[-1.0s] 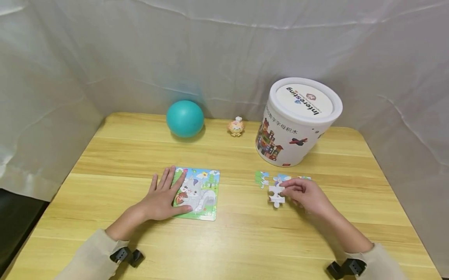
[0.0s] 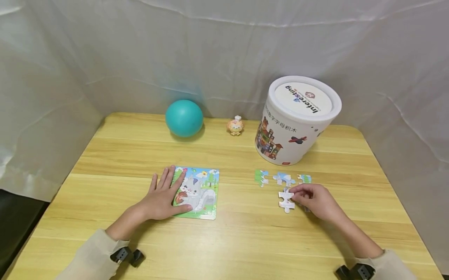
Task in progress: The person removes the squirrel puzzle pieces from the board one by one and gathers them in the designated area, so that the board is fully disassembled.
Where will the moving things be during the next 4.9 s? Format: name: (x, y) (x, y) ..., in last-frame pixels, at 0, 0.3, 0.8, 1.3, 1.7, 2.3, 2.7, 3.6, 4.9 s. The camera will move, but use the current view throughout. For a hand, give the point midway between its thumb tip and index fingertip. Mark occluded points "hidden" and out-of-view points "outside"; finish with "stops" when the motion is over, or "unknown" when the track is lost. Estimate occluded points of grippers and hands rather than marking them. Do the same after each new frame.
right hand: (292, 195) (293, 193) (280, 187) (251, 184) (223, 188) (198, 188) (190, 186) (186, 187) (185, 183)

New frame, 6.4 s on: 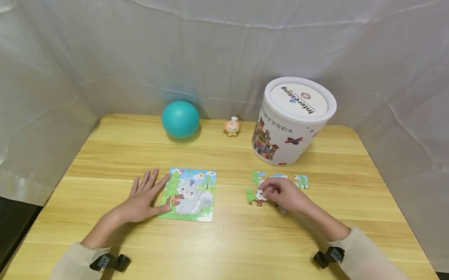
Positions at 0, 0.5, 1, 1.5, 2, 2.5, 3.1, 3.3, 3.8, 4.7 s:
right hand: (262, 193) (267, 194) (246, 192) (218, 196) (209, 200) (209, 203) (209, 204) (209, 204) (207, 208) (208, 203)

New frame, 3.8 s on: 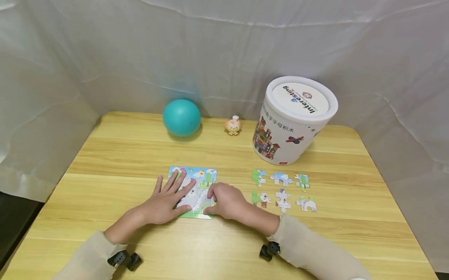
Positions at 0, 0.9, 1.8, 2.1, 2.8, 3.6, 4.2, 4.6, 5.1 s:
corner puzzle piece with white tail and grass: (203, 206) (201, 204) (268, 214) (293, 223) (315, 232) (313, 227) stops
left hand: (194, 193) (194, 193) (194, 193) (194, 193) (194, 192) (194, 192) (185, 189) (176, 190) unknown
right hand: (208, 206) (209, 201) (274, 209) (299, 219) (321, 229) (308, 211) (257, 196) (223, 193) (200, 195)

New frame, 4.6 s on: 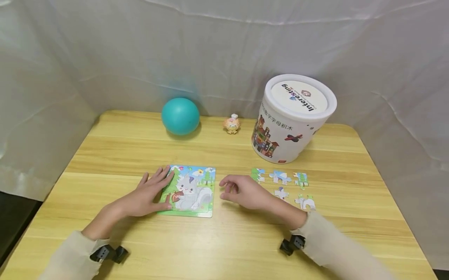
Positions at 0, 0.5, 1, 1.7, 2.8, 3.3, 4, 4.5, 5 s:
puzzle piece with white squirrel body: (186, 203) (186, 203) (186, 203) (186, 202) (189, 202) (210, 198) (262, 205) (284, 221) (286, 224)
right hand: (222, 192) (199, 194) (191, 201) (190, 200) (193, 197) (215, 192) (267, 200) (288, 216) (289, 218)

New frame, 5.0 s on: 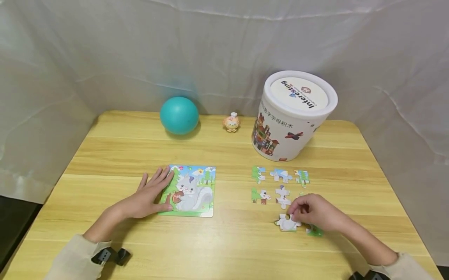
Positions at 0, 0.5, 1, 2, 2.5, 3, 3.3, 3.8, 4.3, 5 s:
green corner puzzle piece with trunk and acorn: (171, 201) (171, 201) (171, 201) (171, 201) (171, 202) (170, 201) (170, 200) (182, 198) (225, 194) (262, 205)
right hand: (291, 217) (278, 202) (226, 192) (178, 197) (178, 194) (176, 196) (177, 193) (189, 188) (230, 185) (268, 197)

